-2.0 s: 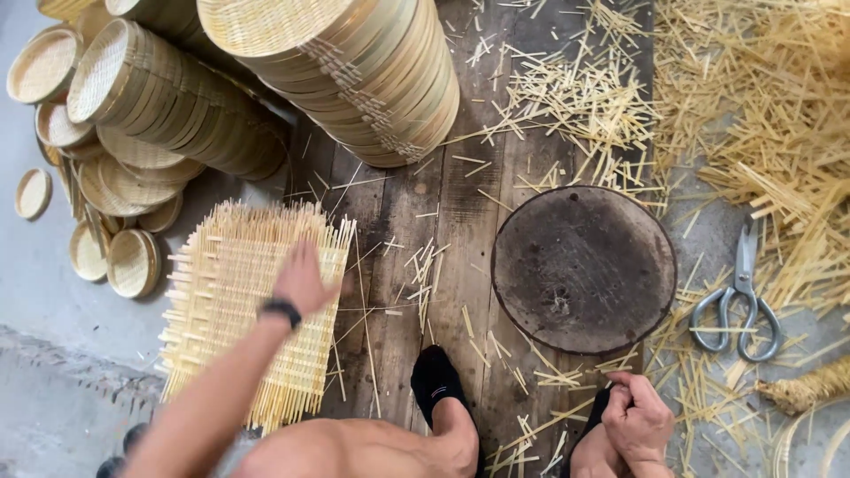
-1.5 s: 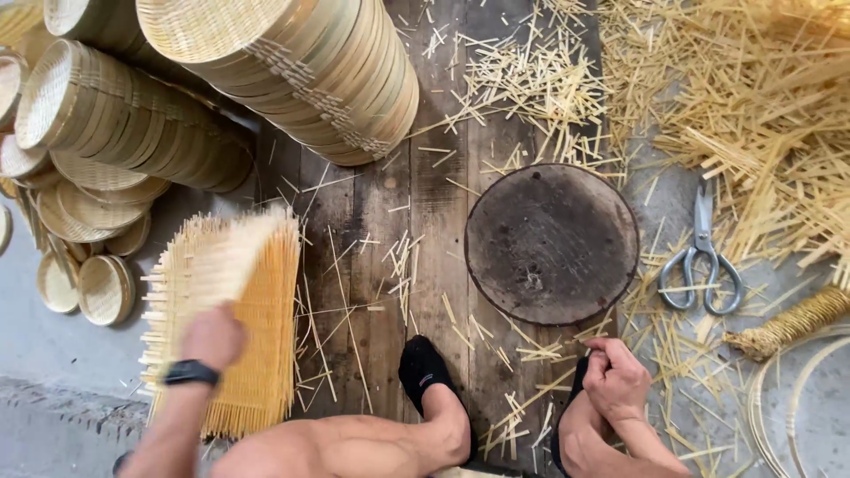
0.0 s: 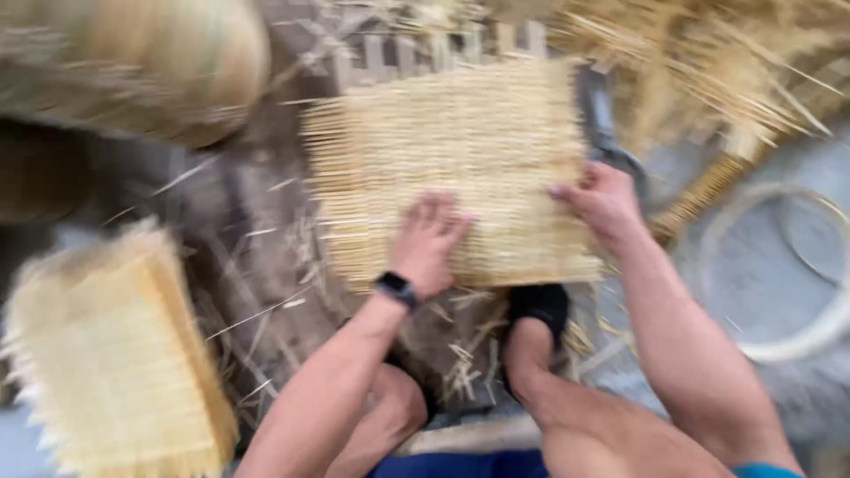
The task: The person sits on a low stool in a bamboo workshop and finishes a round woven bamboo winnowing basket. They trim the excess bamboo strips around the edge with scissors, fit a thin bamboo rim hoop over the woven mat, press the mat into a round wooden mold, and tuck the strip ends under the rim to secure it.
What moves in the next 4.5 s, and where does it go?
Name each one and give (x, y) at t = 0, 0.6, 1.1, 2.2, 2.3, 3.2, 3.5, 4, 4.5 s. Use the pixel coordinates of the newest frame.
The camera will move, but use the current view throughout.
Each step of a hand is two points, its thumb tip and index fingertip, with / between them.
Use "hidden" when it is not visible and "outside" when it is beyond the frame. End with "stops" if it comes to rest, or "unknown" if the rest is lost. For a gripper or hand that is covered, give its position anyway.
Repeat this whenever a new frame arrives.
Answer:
woven bamboo mat: (452, 173) (456, 172) (431, 216) (431, 216) (431, 216) (431, 216) (431, 216) (431, 216) (427, 181)
thin bamboo rim hoop: (777, 272) outside (747, 306) (454, 216) (445, 216) (440, 205) (437, 209) (434, 212) (432, 195)
left hand: (446, 266)/(473, 216) (451, 286)/(468, 219) (442, 156)/(477, 160) (358, 206)/(357, 196) (360, 208)/(355, 201) (354, 214)/(343, 208) (359, 218)/(350, 209) (360, 222)/(352, 216) (424, 132)/(421, 110)
right hand: (558, 190)/(562, 175) (740, 299)/(739, 299) (724, 308)/(684, 259) (574, 182)/(573, 166) (563, 176)/(566, 168) (530, 175)/(537, 169) (534, 182)/(543, 172) (538, 182)/(546, 175) (431, 302)/(423, 241)

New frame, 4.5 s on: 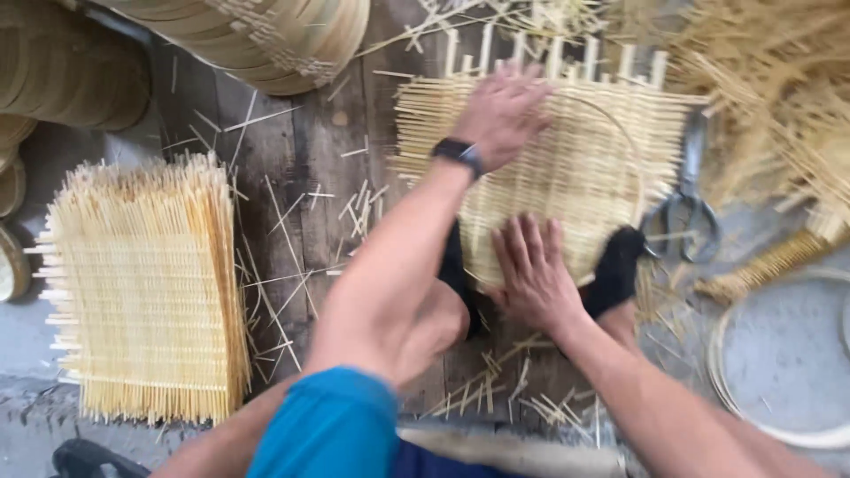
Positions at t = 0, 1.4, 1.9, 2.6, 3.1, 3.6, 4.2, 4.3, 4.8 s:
woven bamboo mat: (551, 173) (546, 191) (545, 200) (529, 193) (541, 197) (517, 192) (537, 180) (540, 196) (607, 228)
thin bamboo rim hoop: (551, 189) (537, 208) (538, 216) (528, 208) (543, 203) (519, 188) (535, 165) (537, 183) hidden
left hand: (536, 114)/(540, 89) (551, 105)/(520, 127) (547, 107)/(525, 120) (462, 113)/(457, 140) (443, 136)/(439, 144) (407, 129)/(416, 145) (433, 139)/(423, 142) (446, 149)/(428, 149) (385, 149)/(398, 126)
right hand: (488, 292)/(498, 229) (606, 127)/(613, 139) (594, 118)/(601, 120) (471, 110)/(511, 138) (447, 139)/(473, 129) (567, 133)/(573, 100) (640, 244)/(655, 221) (620, 226)/(642, 212) (760, 195)/(719, 179)

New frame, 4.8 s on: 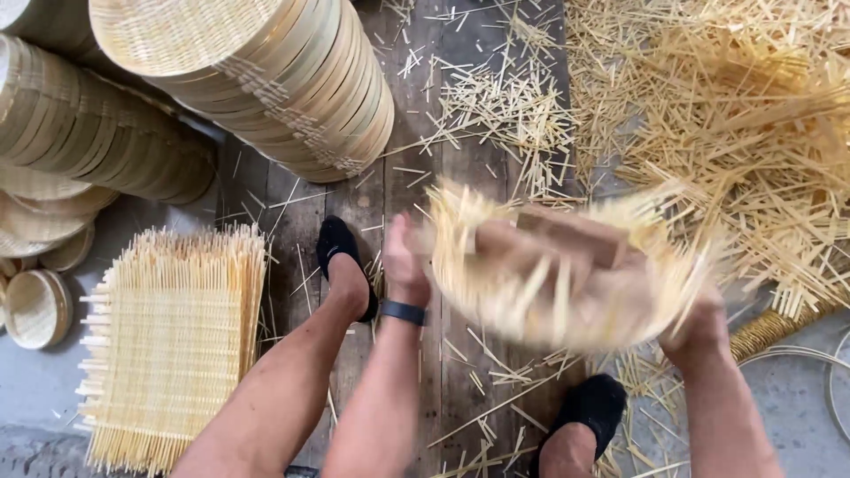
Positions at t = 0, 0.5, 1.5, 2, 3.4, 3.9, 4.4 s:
woven bamboo mat: (558, 279) (519, 280) (513, 290) (503, 279) (500, 293) stops
round dark wooden mold: (558, 259) (521, 282) (512, 290) (502, 277) (504, 290) stops
large metal scissors: (639, 276) (639, 276) (641, 274) (631, 345) (602, 277) (589, 265) (576, 263)
left hand: (394, 227)/(405, 210) (500, 270)/(450, 244) (524, 294)/(519, 246) (530, 306)/(527, 260) (500, 328)/(536, 295) (521, 259)/(456, 264) (538, 280)/(467, 259)
right hand: (694, 266)/(664, 255) (570, 264)/(594, 226) (638, 305)/(668, 293) (610, 345)/(637, 341) (611, 287)/(630, 277) (593, 280)/(622, 269) (591, 279)/(617, 268)

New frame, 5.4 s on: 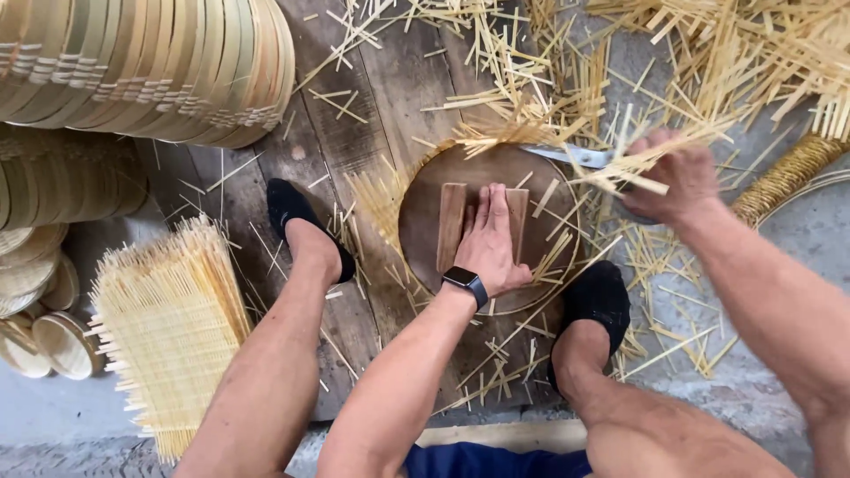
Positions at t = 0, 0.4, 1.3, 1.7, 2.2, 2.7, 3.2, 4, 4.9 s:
thin bamboo rim hoop: (489, 228) (484, 226) (482, 226) (490, 228) (484, 227) (486, 234) (483, 237) (490, 247) (484, 254)
round dark wooden mold: (489, 228) (484, 226) (482, 226) (490, 228) (484, 227) (486, 234) (483, 237) (490, 247) (484, 254)
large metal scissors: (604, 162) (604, 168) (607, 166) (595, 170) (598, 169) (575, 160) (559, 163) (687, 169) (675, 173)
left hand: (530, 272)/(494, 186) (509, 271)/(512, 200) (482, 281)/(521, 247) (504, 269)/(490, 229) (512, 195)/(431, 207) (530, 224)/(452, 191) (529, 255)/(472, 192) (505, 178)/(499, 152) (440, 180)/(438, 180)
right hand: (621, 169)/(647, 165) (636, 166)/(640, 168) (627, 177)/(642, 166) (625, 184)/(637, 172) (617, 182)/(640, 176) (609, 180)/(626, 159) (600, 172)/(616, 166) (674, 208)/(723, 183) (562, 260)/(585, 252)

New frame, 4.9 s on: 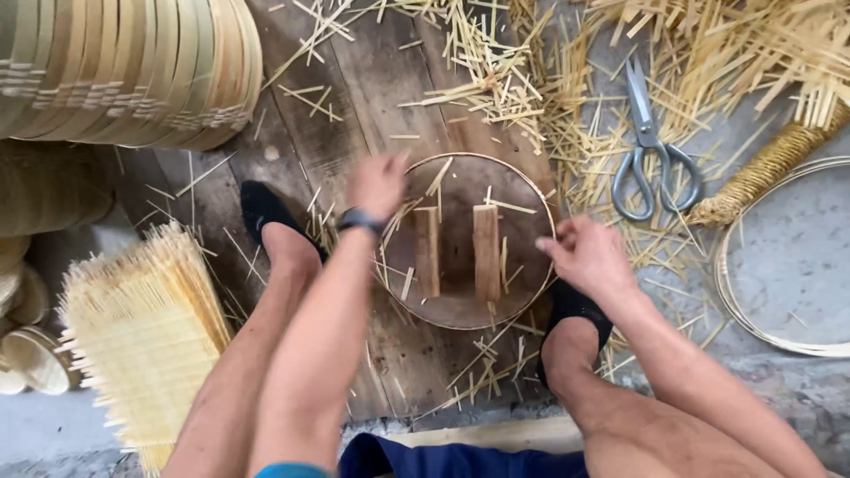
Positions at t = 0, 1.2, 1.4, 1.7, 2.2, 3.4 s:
woven bamboo mat: hidden hidden hidden hidden (481, 145) (361, 149)
thin bamboo rim hoop: (465, 240) (479, 205) (476, 189) (472, 191) (487, 160) (361, 149)
round dark wooden mold: (465, 240) (455, 227) (460, 207) (461, 209) (478, 228) (502, 216)
left hand: (417, 167)/(416, 167) (418, 268)/(425, 262) (459, 280)/(460, 273) (451, 278)/(448, 273) (436, 238)/(402, 184) (214, 120)/(239, 179)
right hand: (542, 243)/(564, 233) (564, 238)/(561, 237) (556, 242)/(557, 246) (550, 239)/(550, 236) (496, 190)/(500, 161) (540, 254)/(530, 233)

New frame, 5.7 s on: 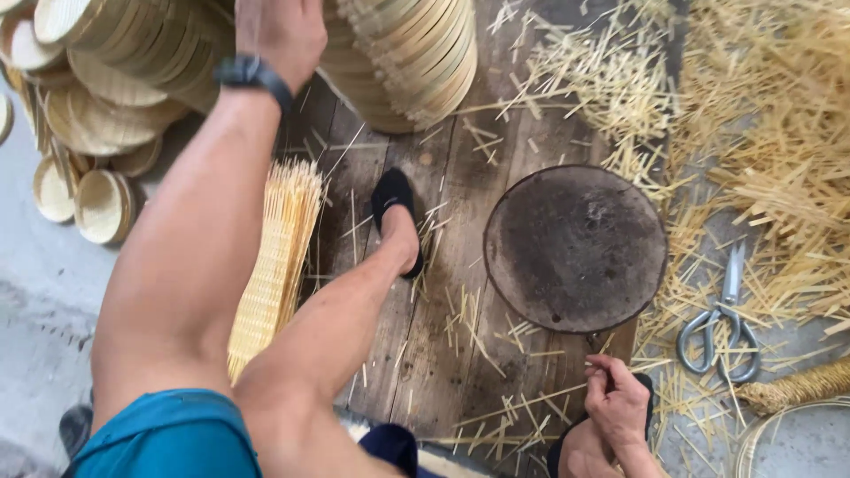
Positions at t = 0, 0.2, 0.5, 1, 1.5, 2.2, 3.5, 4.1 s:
woven bamboo mat: (272, 266) (272, 266) (232, 250) (168, 265) (585, 267) (588, 269) (599, 292) (599, 292)
thin bamboo rim hoop: (804, 445) (804, 445) (804, 445) (804, 445) (804, 445) (804, 445) outside outside
right hand: (597, 371)/(592, 358) (610, 372)/(604, 359) (616, 381)/(608, 369) (626, 371)/(619, 360) (704, 300)/(675, 290) (658, 313)/(664, 295) outside outside

